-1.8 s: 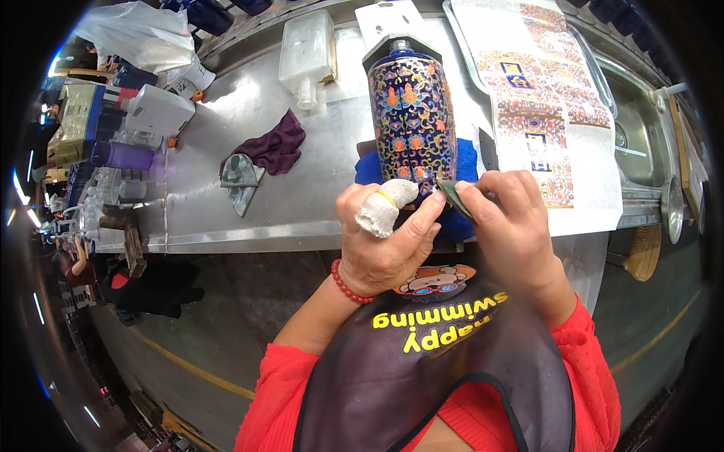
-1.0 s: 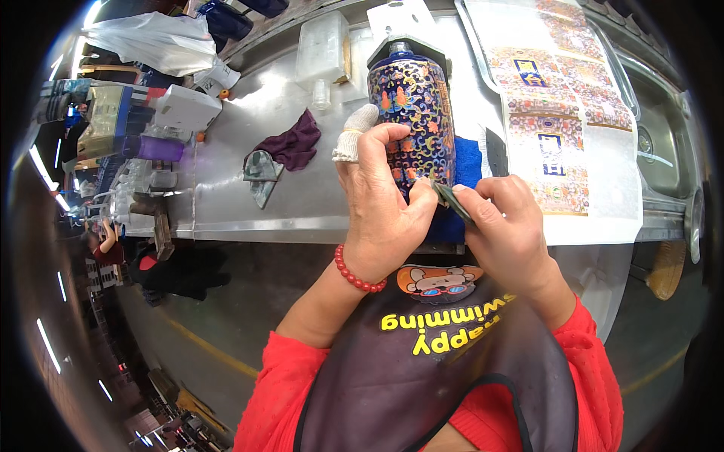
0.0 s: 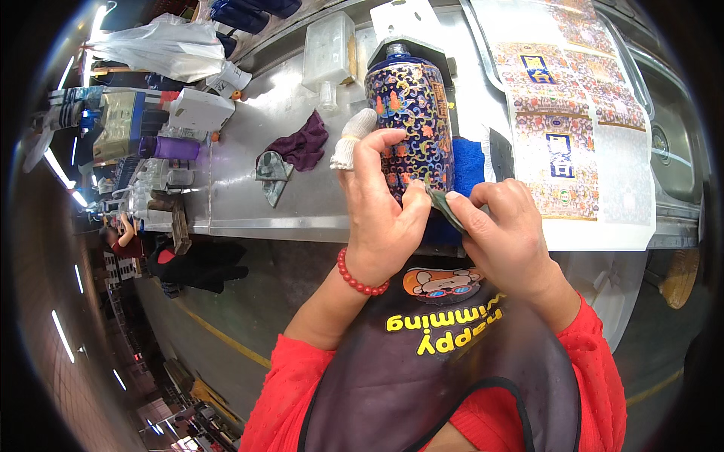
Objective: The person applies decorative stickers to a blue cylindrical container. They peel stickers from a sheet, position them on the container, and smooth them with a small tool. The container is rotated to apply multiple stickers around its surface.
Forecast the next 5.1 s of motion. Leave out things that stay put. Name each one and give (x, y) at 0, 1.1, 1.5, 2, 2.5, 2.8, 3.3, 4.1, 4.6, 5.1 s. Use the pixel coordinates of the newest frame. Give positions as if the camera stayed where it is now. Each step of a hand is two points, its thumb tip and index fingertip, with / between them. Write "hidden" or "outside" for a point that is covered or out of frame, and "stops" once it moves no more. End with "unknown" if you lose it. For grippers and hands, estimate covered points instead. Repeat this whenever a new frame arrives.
green camouflage scraper: (446, 208) (446, 209) (446, 206) (454, 197) (474, 214) (481, 209) (473, 206) (472, 210) hidden hidden
left hand: (410, 184)/(397, 134) (412, 182)/(394, 134) (404, 183)/(386, 139) (406, 184)/(388, 142) (396, 188)/(380, 152) (387, 192)/(371, 158) (383, 197)/(373, 166) (437, 202)/(380, 143) (424, 183)/(381, 129) (415, 169)/(379, 123)
right hand: (470, 222)/(454, 200) (467, 225)/(452, 200) (468, 222)/(453, 193) (475, 215)/(460, 188) (482, 221)/(477, 204) (484, 214)/(478, 200) (479, 208)/(475, 194) (494, 212)/(486, 181) (484, 203)/(440, 173) (483, 208)/(433, 175)

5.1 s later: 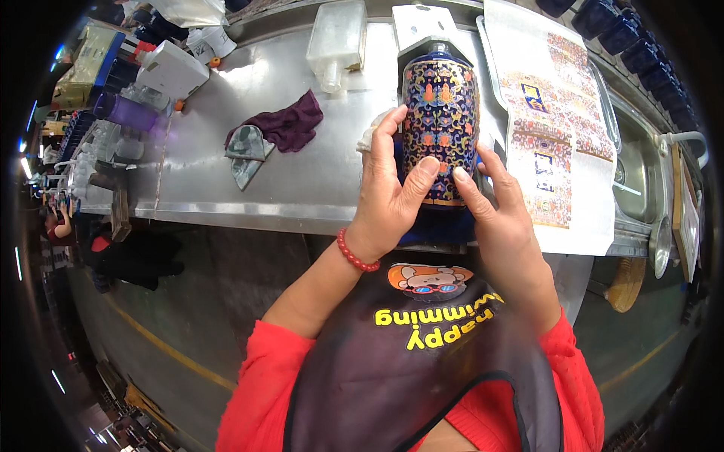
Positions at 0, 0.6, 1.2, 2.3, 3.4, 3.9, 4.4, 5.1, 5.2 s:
green camouflage scraper: hidden hidden (438, 213) (287, 165) stops
black squeegee: hidden hidden hidden hidden (505, 196) (503, 195) (510, 183) (518, 168) hidden
left hand: (437, 163)/(402, 112) (453, 190)/(404, 113) (438, 230)/(433, 192) (458, 201)/(399, 127) (443, 257)/(410, 183) (428, 251)/(408, 189) (433, 236)/(426, 190) (449, 223)/(453, 196) (448, 223)/(452, 193)
right hand: (482, 209)/(451, 172) (482, 209)/(449, 174) (450, 219)/(453, 184) (496, 175)/(501, 138) (501, 179)/(500, 160) (497, 179)/(496, 162) (500, 183)/(501, 168) (521, 173)/(512, 137) (511, 174)/(500, 141)

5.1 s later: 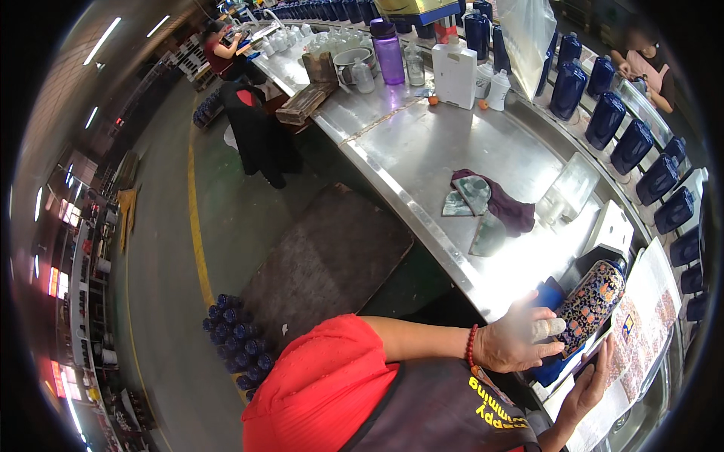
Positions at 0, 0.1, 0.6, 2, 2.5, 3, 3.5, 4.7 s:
black squeegee: (590, 362) hidden hidden hidden hidden hidden (625, 308) (581, 356)
left hand: (536, 361)/(559, 348) (535, 360)/(559, 346) (532, 361)/(554, 335) (526, 354)/(551, 348) (526, 351)/(550, 350) (529, 366)/(550, 350) (531, 355)/(553, 349) (528, 344)/(551, 338)
right hand: (590, 365)/(604, 341) (585, 362)/(597, 338) (570, 354)/(579, 329) (590, 345)/(602, 304) (599, 338)/(612, 293) (602, 332)/(615, 285) (617, 325)/(629, 294) (573, 351)/(584, 349)

